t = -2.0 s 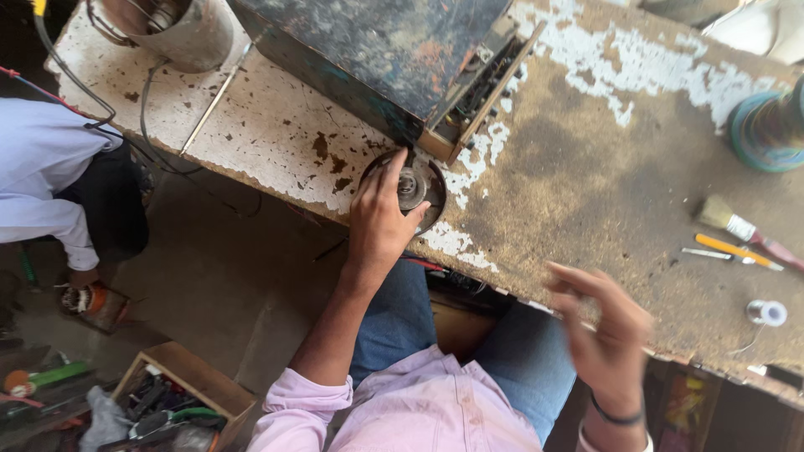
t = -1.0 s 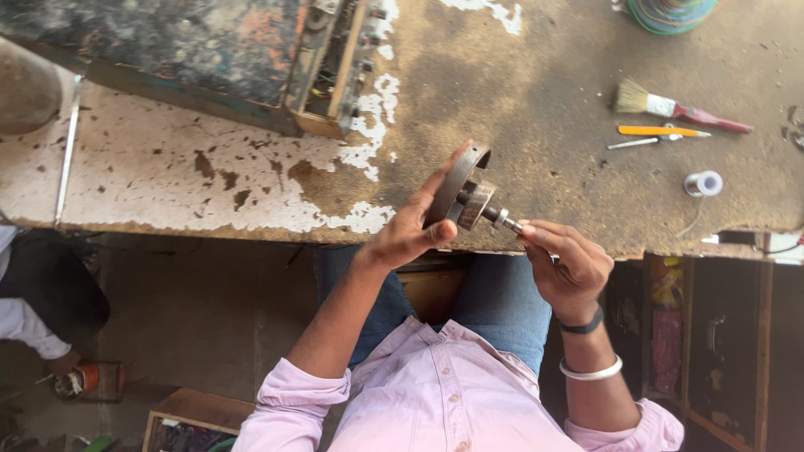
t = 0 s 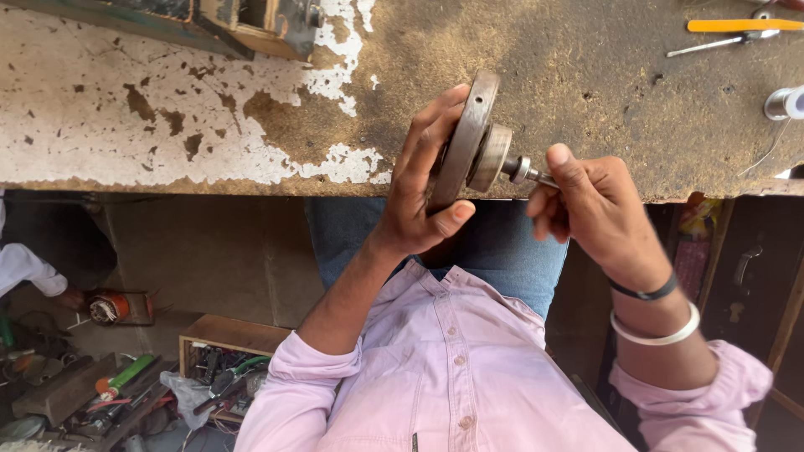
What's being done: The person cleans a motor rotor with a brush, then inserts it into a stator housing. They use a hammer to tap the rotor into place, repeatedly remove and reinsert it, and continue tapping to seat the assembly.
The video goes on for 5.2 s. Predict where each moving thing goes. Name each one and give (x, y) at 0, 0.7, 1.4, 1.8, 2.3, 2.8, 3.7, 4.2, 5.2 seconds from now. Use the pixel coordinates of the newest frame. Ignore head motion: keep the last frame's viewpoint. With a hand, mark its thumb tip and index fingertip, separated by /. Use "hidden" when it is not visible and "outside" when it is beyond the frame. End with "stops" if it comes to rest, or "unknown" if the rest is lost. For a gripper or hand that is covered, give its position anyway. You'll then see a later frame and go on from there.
motor rotor with shaft and round end bracket: (482, 153) (485, 148) (483, 154) (491, 157) (490, 158) (486, 162) (458, 139) (483, 144) (419, 121)
left hand: (471, 209)/(463, 116) (473, 215)/(462, 112) (477, 218)/(461, 118) (488, 222)/(467, 129) (488, 223)/(468, 126) (479, 222)/(466, 124) (442, 197)/(431, 106) (493, 213)/(447, 101) (374, 153)/(395, 78)
right hand: (565, 152)/(538, 210) (540, 172)/(557, 155) (537, 180)/(551, 170) (548, 171)/(556, 148) (519, 187)/(538, 166) (562, 168)/(546, 210) (635, 99)/(677, 75) (755, 2)/outside (797, 109)/(777, 115)

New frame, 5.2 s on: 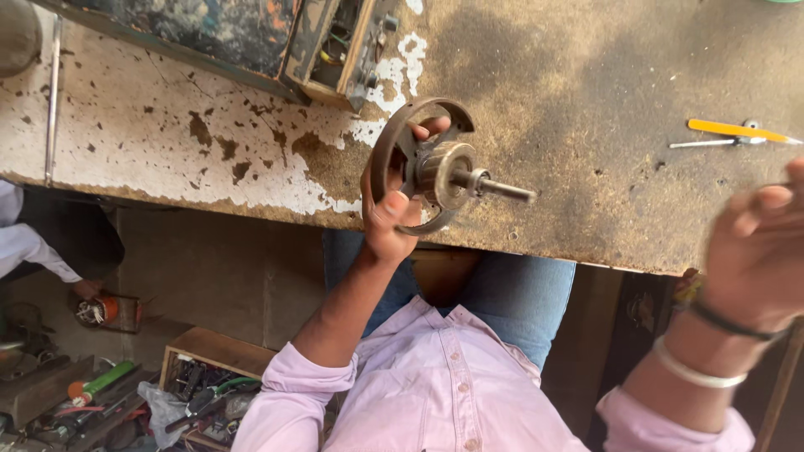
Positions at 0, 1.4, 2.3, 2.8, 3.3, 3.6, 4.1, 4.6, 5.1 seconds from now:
motor rotor with shaft and round end bracket: (440, 172) (497, 161) (507, 174) (507, 155) (491, 191) (495, 197) (493, 190) stops
red-handled paintbrush: hidden (706, 116) (706, 116) (706, 116) (706, 116) (706, 116) (706, 116) (706, 116) (675, 81)
left hand: (398, 196)/(422, 133) (506, 198)/(473, 100) (467, 150)/(465, 153) (462, 195)/(458, 170) (423, 200)/(441, 196) (430, 218)/(464, 178) (494, 259)/(461, 124) (494, 256)/(472, 124) (493, 255)/(484, 139)
right hand: (768, 193)/(752, 196) (563, 132)/(547, 101) (582, 130)/(557, 96) (540, 204)/(546, 186) (543, 238)/(529, 222) (549, 247)/(533, 227) (499, 316)/(471, 301) (665, 158)/(693, 132) (649, 124)/(692, 81)

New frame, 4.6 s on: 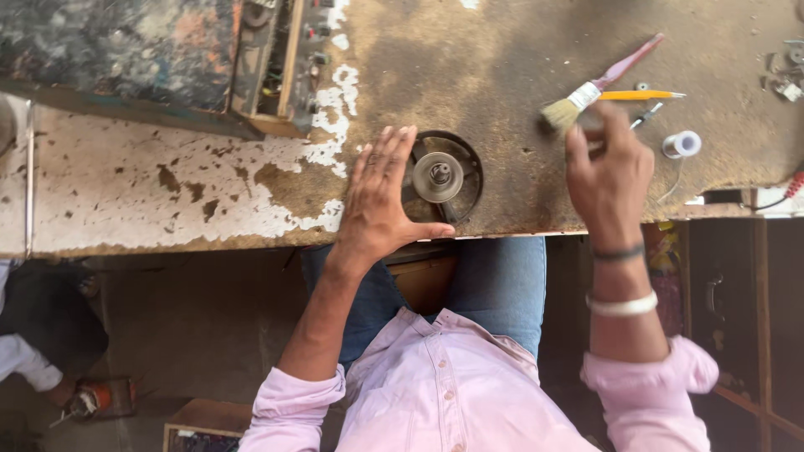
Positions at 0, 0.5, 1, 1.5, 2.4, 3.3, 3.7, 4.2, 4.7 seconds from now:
motor rotor with shaft and round end bracket: (440, 177) (440, 180) (434, 179) (430, 178) (421, 169) (412, 181) (384, 175) (378, 165) (382, 166)
red-handled paintbrush: (598, 85) (565, 67) (520, 181) (558, 151) (500, 182) (593, 183) (521, 212) (496, 168) (474, 222)
left hand: (455, 240)/(411, 130) (456, 240)/(424, 141) (459, 207)/(437, 144) (455, 215)/(433, 150) (446, 206)/(428, 144) (433, 217)/(414, 155) (364, 184)/(383, 144) (349, 190)/(375, 158) (349, 179)/(381, 154)
right hand: (574, 127)/(589, 102) (555, 104)/(581, 65) (475, 168)/(480, 155) (522, 143)/(519, 141) (455, 185)/(455, 180) (554, 174)/(536, 165) (494, 204)/(480, 177) (454, 174)/(447, 151) (441, 216)/(427, 201)

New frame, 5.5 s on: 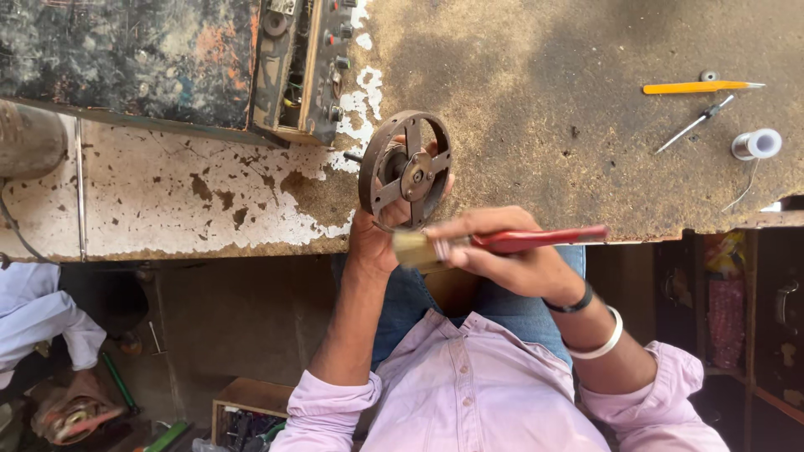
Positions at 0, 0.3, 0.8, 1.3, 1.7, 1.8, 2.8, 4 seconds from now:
motor rotor with shaft and round end bracket: (404, 169) (402, 168) (409, 176) (421, 184) (439, 194) (438, 193) (420, 188) (444, 186)
red-handled paintbrush: (492, 242) (467, 268) (475, 272) (553, 278) (560, 303) (577, 241) (590, 203) (620, 219)
left hand: (374, 194)/(400, 171) (368, 181)/(399, 150) (381, 202)/(407, 168) (406, 205)/(432, 150) (428, 224)/(446, 164) (429, 226)/(447, 169) (399, 209)/(431, 161) (455, 222)/(452, 163)
right hand: (462, 231)/(444, 215) (435, 275)/(421, 257) (445, 271)/(424, 253) (499, 300)/(487, 301) (491, 294)/(473, 279) (504, 218)/(489, 217) (544, 184)/(541, 150) (582, 197)/(603, 174)

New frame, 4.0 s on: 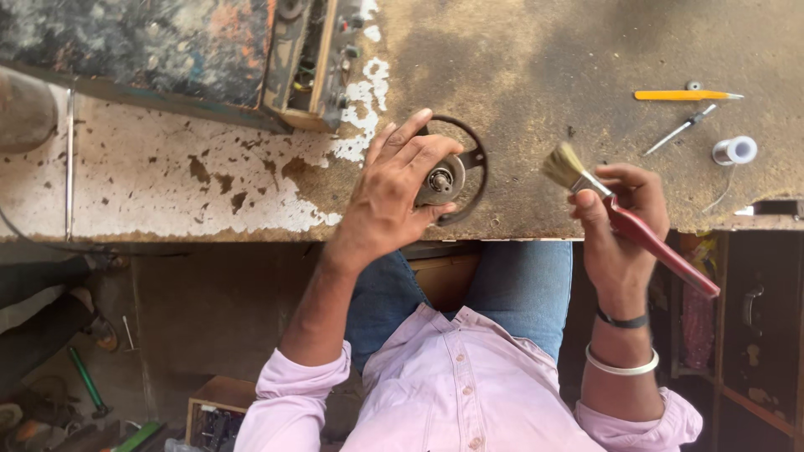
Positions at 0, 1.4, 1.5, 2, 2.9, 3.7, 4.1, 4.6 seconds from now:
red-handled paintbrush: (618, 215) (517, 189) (546, 204) (616, 184) (500, 139) (508, 122) (603, 82) (621, 127)
left hand: (454, 215)/(454, 154) (472, 183)/(395, 117) (472, 182)/(395, 116) (461, 217)/(377, 155) (457, 226)/(367, 156) (412, 196)/(349, 151) (410, 199)/(378, 153) (473, 236)/(405, 141)
right hand: (583, 191)/(602, 170) (481, 175)/(478, 156) (502, 192)/(497, 183) (633, 189)/(609, 168) (451, 138)/(468, 156) (473, 108)/(482, 129) (585, 91)/(576, 76) (545, 171)/(515, 144)

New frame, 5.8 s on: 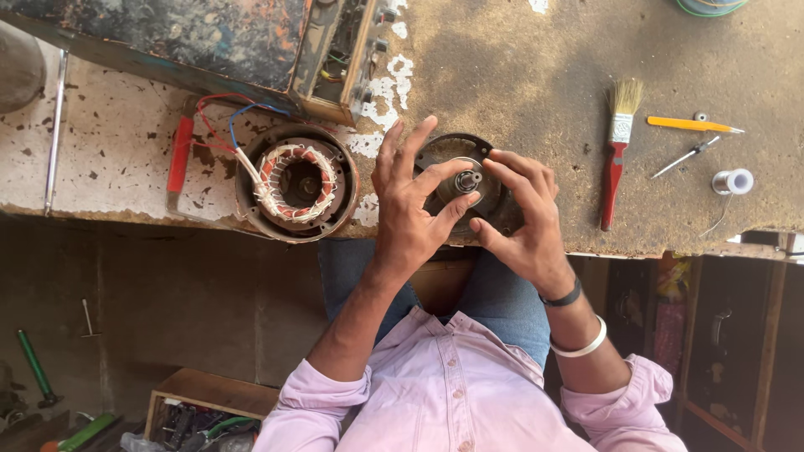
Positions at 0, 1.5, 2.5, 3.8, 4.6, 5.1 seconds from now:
motor rotor with shaft and round end bracket: (464, 183) (451, 181) (463, 183) (475, 183) (507, 249) (514, 222)
left hand: (478, 199)/(467, 165) (469, 188)/(461, 161) (483, 197)/(469, 165) (498, 192)/(478, 165) (504, 247)/(489, 210) (488, 261)/(485, 198)
right hand: (468, 225)/(489, 164) (458, 220)/(469, 160) (485, 242)/(511, 193) (505, 274)/(494, 285) (504, 290)/(515, 201) (515, 242)/(537, 210)

